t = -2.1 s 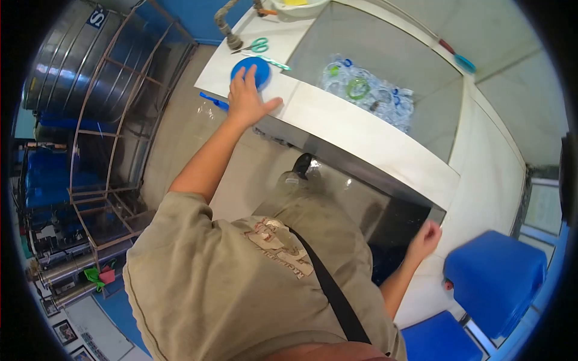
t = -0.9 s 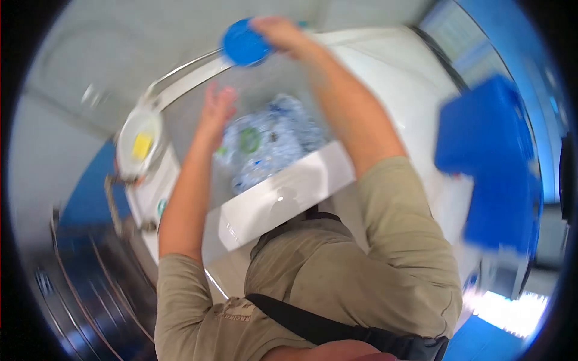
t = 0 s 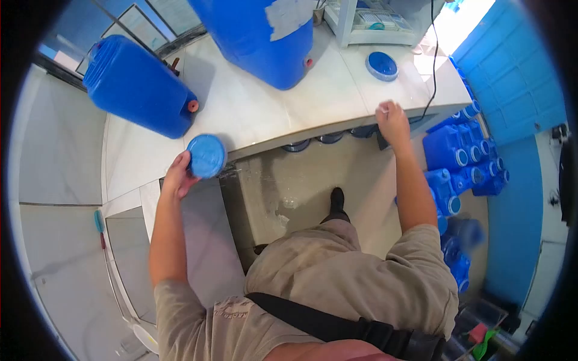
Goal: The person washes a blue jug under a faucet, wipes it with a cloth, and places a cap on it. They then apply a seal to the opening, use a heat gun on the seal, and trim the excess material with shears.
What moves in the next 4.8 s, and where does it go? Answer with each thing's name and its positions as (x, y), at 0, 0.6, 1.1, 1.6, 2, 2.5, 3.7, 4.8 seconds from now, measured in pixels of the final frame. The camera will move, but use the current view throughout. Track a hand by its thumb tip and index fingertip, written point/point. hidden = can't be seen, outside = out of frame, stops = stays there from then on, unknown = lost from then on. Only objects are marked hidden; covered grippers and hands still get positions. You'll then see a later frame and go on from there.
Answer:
plain blue round lid: (206, 156) (246, 97) stops
blue lid with printed seal band: (382, 66) outside outside outside outside outside outside outside
small printed plastic seal sleeve: hidden hidden hidden hidden hidden (374, 41) (417, 27) (342, 58)
left hand: (185, 151)/(191, 149) outside outside outside outside outside (196, 212)/(185, 201) (330, 47)/(332, 46)
right hand: (377, 110)/(383, 106) (348, 9)/outside (365, 53)/(364, 48) (383, 16)/(383, 13) (383, 8)/(384, 8) (377, 38)/(376, 37) (418, 22)/(413, 18) (353, 64)/(352, 65)

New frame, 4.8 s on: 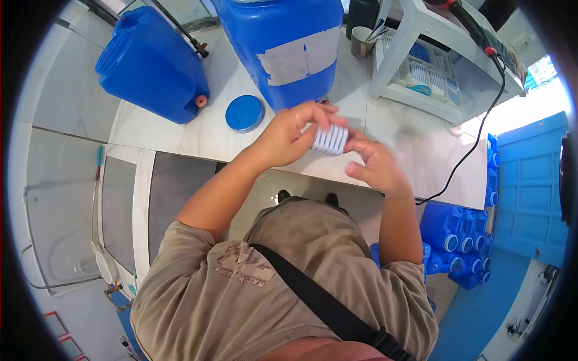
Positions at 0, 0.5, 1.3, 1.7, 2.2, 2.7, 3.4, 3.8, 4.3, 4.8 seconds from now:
small printed plastic seal sleeve: (331, 139) (309, 120) (199, 115) (200, 101) stops
red and black heat gun: (463, 18) (463, 18) outside (457, 42) (232, 106) (225, 95) (237, 102) (263, 109) outside outside
left hand: (322, 122)/(324, 122) (292, 111)/(297, 112) (198, 113)/(197, 119) (200, 101)/(195, 105) (205, 103)/(192, 102) (203, 103)/(195, 101) (208, 111)/(194, 106) (218, 116)/(212, 109) (216, 81)/(201, 60) outside
right hand: (346, 146)/(346, 144) (334, 113)/(339, 107) (492, 2)/outside (465, 154)/(441, 71) (242, 133)/(244, 124) (226, 120)/(230, 118) (236, 125)/(241, 119) (266, 150)/(263, 137) (467, 21)/(472, 27) (491, 39)/(501, 42)

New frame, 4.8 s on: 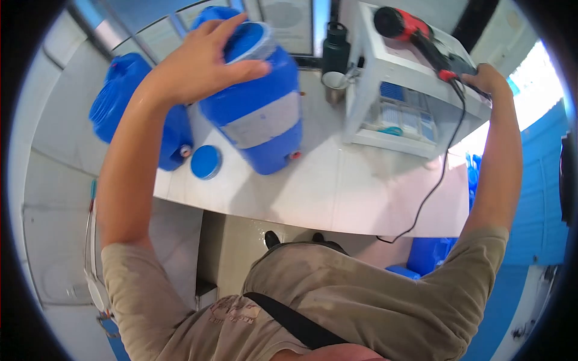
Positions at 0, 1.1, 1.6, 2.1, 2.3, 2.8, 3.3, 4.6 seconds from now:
blue lid with printed seal band: (246, 42) (251, 32) (254, 40) (257, 48) (247, 49) (236, 85) (246, 91) (260, 75)
blue jug with white label: (256, 108) (250, 112) (254, 107) (259, 103) (257, 108) (257, 137) (260, 140) (266, 107)
gray cloth: (465, 70) (180, 91) (208, 110) (234, 129) (318, 76) (304, 77) (240, 18) (183, 67)
left hand: (256, 61)/(237, 9) (222, 33)/(227, 18) unknown
right hand: (461, 65)/(473, 65) (191, 112)/(184, 105) unknown

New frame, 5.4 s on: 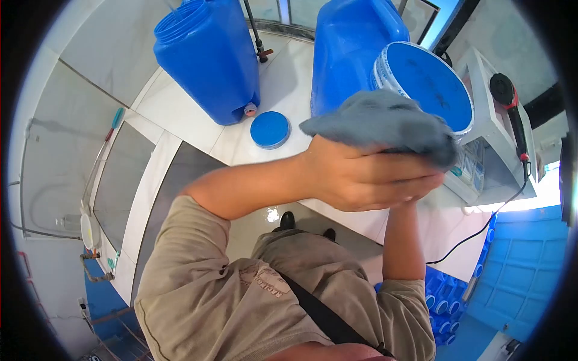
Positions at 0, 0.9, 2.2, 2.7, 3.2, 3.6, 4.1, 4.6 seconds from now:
blue lid with printed seal band: (426, 83) (419, 87) (487, 132) (425, 95) (386, 79) (388, 336) (313, 314) (323, 329)
blue jug with white label: (361, 72) (375, 116) (397, 150) (390, 134) (352, 154) (359, 307) (308, 291) (327, 310)
gray cloth: (384, 126) (299, 57) (408, 158) (397, 181) (377, 215) (377, 275) outside outside
left hand: (398, 178)/(425, 165) (301, 65)/(315, 67) (454, 135)/(448, 66) (388, 29)/(425, 13) (396, 32)/(395, 49) (370, 313)/(381, 298) (303, 301)/(309, 294) (324, 317)/(327, 314)
right hand: (438, 159)/(444, 132) (448, 159)/(443, 128) (417, 139)/(408, 124) (396, 163)/(406, 151) (377, 214)/(386, 199) (375, 276)/(382, 266) outside outside

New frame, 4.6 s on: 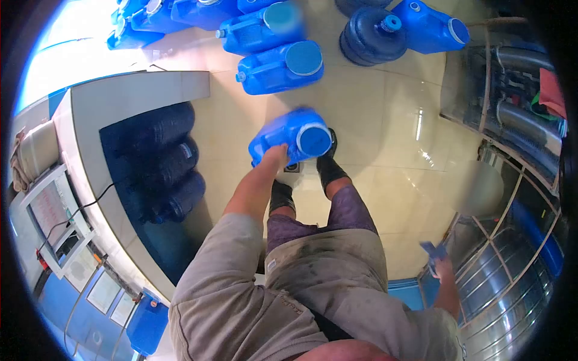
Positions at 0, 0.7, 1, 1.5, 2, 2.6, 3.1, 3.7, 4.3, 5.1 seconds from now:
blue lid with printed seal band: (314, 141) (336, 102) stops
blue jug with white label: (289, 140) (310, 107) stops
gray cloth: (434, 255) (171, 268) (145, 350) (139, 355) (166, 325) (155, 321) (161, 345) (116, 337) (63, 227) (56, 216)
left hand: (287, 156)/(284, 148) (147, 270)/(140, 261) (133, 354)/(126, 353) (174, 321)/(172, 315) (155, 318)/(162, 314) (157, 328)/(155, 317) (155, 344)/(149, 341) (111, 347)/(123, 346) (65, 249)/(61, 230) (48, 233)/(42, 211)
right hand: (437, 254)/(440, 250) (186, 267)/(162, 248) (141, 343)/(126, 338) outside (158, 331)/(155, 331) (153, 322)/(153, 313) (159, 317)/(134, 333) (94, 319)/(93, 322) (81, 229)/(73, 212) (68, 221)/(69, 206)

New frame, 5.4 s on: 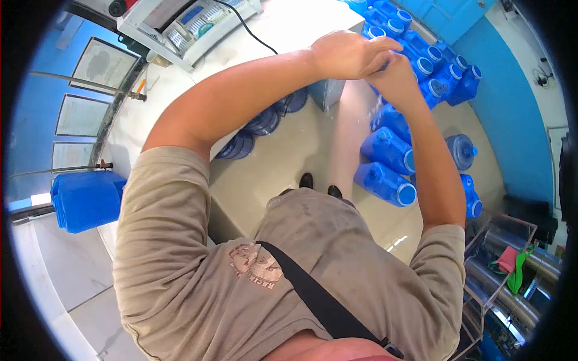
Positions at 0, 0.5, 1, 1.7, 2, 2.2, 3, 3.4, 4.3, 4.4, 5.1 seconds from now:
gray cloth: (383, 65) outside hidden hidden hidden hidden hidden hidden hidden hidden hidden
blue jug with black handwriting: (471, 197) (471, 197) (471, 197) (471, 197) (471, 197) (471, 197) (498, 185) (247, 273) (131, 302) (133, 308) (139, 316)
left hand: (388, 59)/(396, 47) outside outside (402, 218)/(394, 207) (434, 205)/(428, 195) (409, 218)/(402, 208) (342, 259)/(334, 249) (186, 304)/(162, 293) (141, 343)/(138, 346) (145, 345)/(144, 350) (153, 348)/(154, 352)
right hand: (362, 70)/(368, 60) (378, 208)/(380, 210) (410, 242)/(409, 244) (457, 214)/(456, 214) (473, 197)/(470, 197) (475, 193)/(469, 193) (489, 201)/(494, 197) (371, 214)/(372, 195) (138, 264)/(133, 258) (136, 281)/(133, 276) (141, 296)/(137, 294)

